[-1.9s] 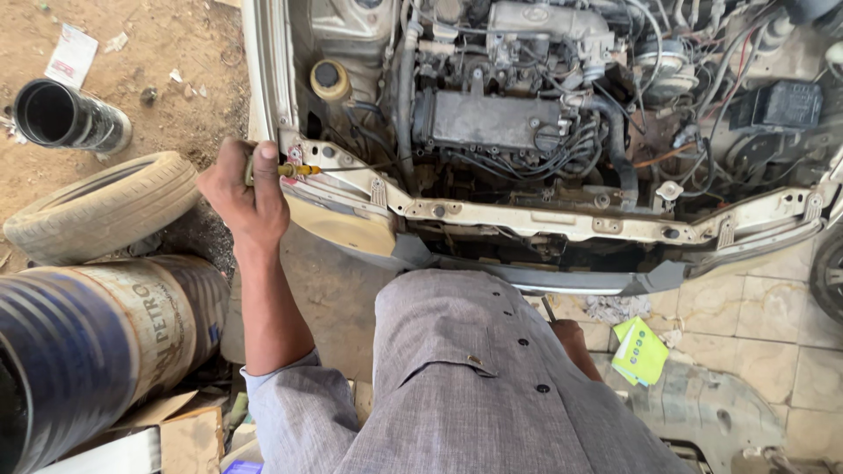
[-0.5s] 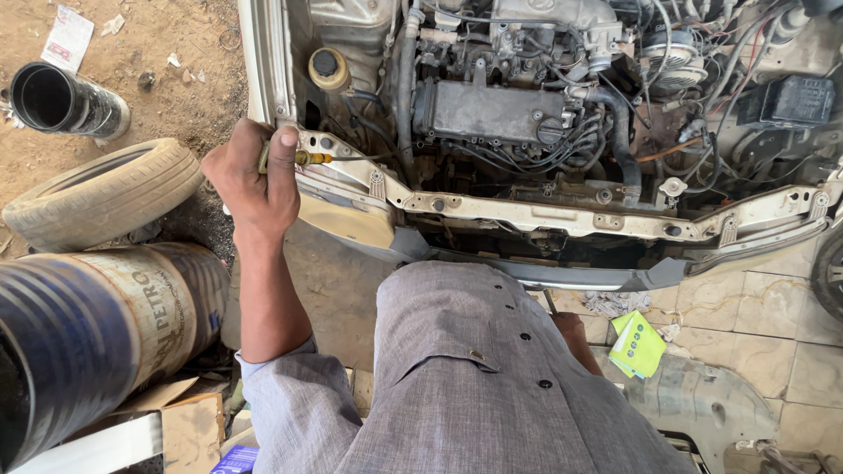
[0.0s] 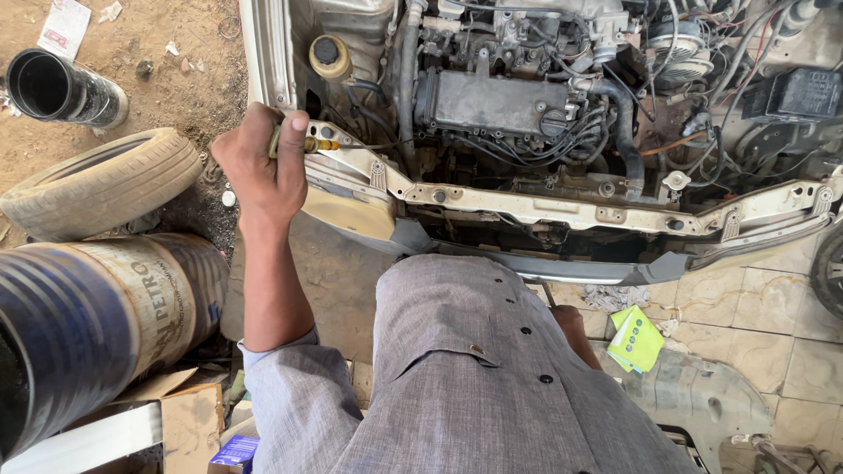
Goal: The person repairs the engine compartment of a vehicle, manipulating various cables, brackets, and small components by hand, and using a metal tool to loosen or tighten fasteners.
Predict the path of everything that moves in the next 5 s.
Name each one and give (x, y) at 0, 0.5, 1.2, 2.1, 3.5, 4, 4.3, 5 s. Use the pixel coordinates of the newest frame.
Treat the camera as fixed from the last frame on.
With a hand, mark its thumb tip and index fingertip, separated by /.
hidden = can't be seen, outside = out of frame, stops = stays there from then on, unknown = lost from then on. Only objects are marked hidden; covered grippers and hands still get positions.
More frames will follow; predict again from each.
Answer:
yellow-handled oil dipstick: (317, 145) (380, 144) hidden hidden hidden hidden hidden hidden
metal T-handle socket wrench: (548, 295) (547, 296) (543, 306) (544, 298) (544, 316) stops
left hand: (298, 111)/(284, 141) (404, 133)/(367, 155) (440, 112)/(416, 103) (453, 151)/(466, 121) (420, 144)/(414, 140) (426, 138)/(421, 135) (425, 139)/(422, 139) (438, 146)/(421, 143)
right hand: (543, 314)/(540, 308) (541, 309)/(542, 310) (537, 323)/(544, 327) (535, 307)/(541, 313) (536, 319)/(541, 326) (532, 334)/(535, 336) (533, 334)/(536, 336) (539, 327)/(541, 329)

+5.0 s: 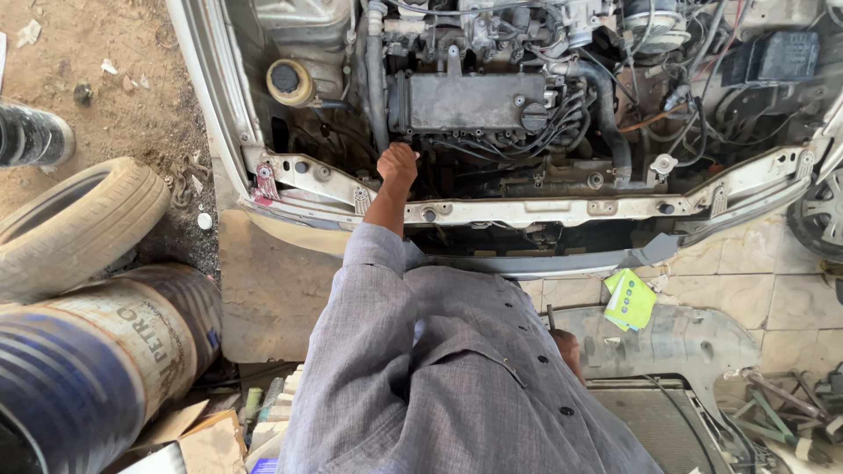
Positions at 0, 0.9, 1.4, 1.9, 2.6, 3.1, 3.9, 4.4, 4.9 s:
metal T-handle socket wrench: (551, 317) hidden hidden hidden (619, 261) (563, 260) (561, 230) (557, 227) (560, 236)
left hand: (417, 154)/(399, 153) (408, 157)/(395, 157) (405, 158)/(403, 161) (435, 225)/(428, 227) (409, 213)/(402, 211) (345, 165)/(335, 176) stops
right hand: (544, 326)/(546, 326) (545, 326)/(549, 327) (535, 331)/(539, 331) (547, 324)/(551, 321) (616, 269)/(624, 267) (579, 229)/(575, 218) (565, 180)/(568, 186) (566, 181)/(570, 188) (569, 185)/(574, 192)

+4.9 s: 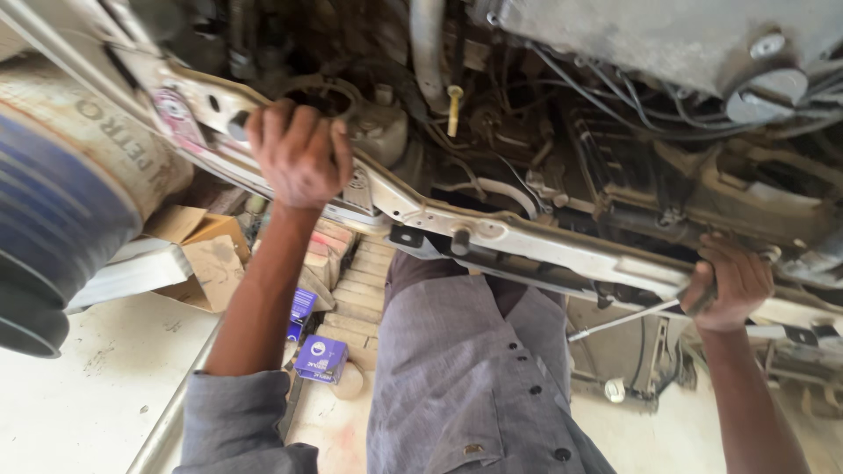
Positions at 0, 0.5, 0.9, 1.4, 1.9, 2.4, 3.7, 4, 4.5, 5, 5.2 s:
metal T-handle socket wrench: (632, 317) (631, 318) (628, 316) (630, 317) (628, 318) (627, 324) (485, 377) (364, 249) outside outside outside
left hand: (339, 115)/(326, 125) (338, 115)/(329, 124) (335, 116)/(328, 122) (332, 118)/(327, 124) (332, 117)/(326, 125) (332, 124)/(323, 132) outside outside outside outside outside
right hand: (705, 263)/(703, 257) (702, 260)/(703, 257) (709, 259)/(705, 256) (706, 257)/(703, 256) (707, 253)/(703, 253) (708, 254)/(707, 250) outside (406, 332)/(427, 308) outside outside outside

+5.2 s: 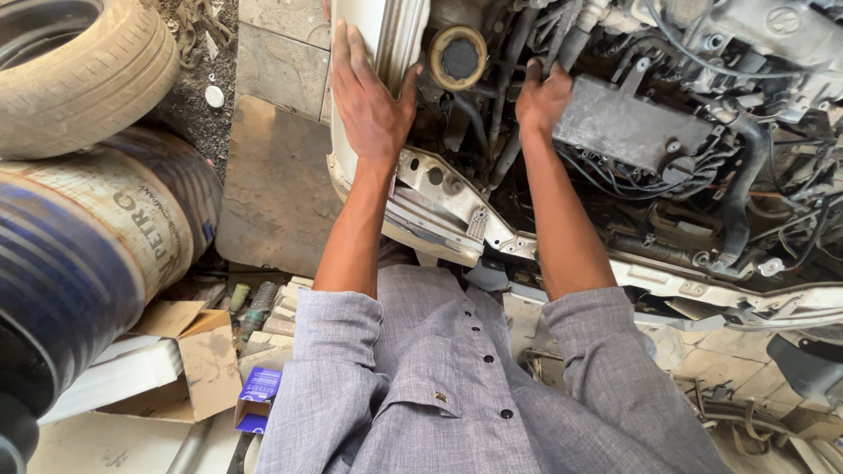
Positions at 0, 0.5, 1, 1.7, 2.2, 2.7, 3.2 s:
metal T-handle socket wrench: (553, 50) (523, 62) (520, 63) (515, 55) (523, 58) (519, 60) (563, 51)
left hand: (416, 64)/(348, 28) (415, 66)/(347, 29) (416, 65)/(349, 29) (415, 66)/(349, 31) (415, 64)/(351, 28) (414, 64)/(354, 26) outside
right hand: (534, 60)/(533, 68) (540, 53)/(539, 69) (537, 55)/(530, 56) (543, 48)/(575, 39) (538, 63)/(570, 48) (531, 83)/(571, 48) (522, 68)/(530, 72)

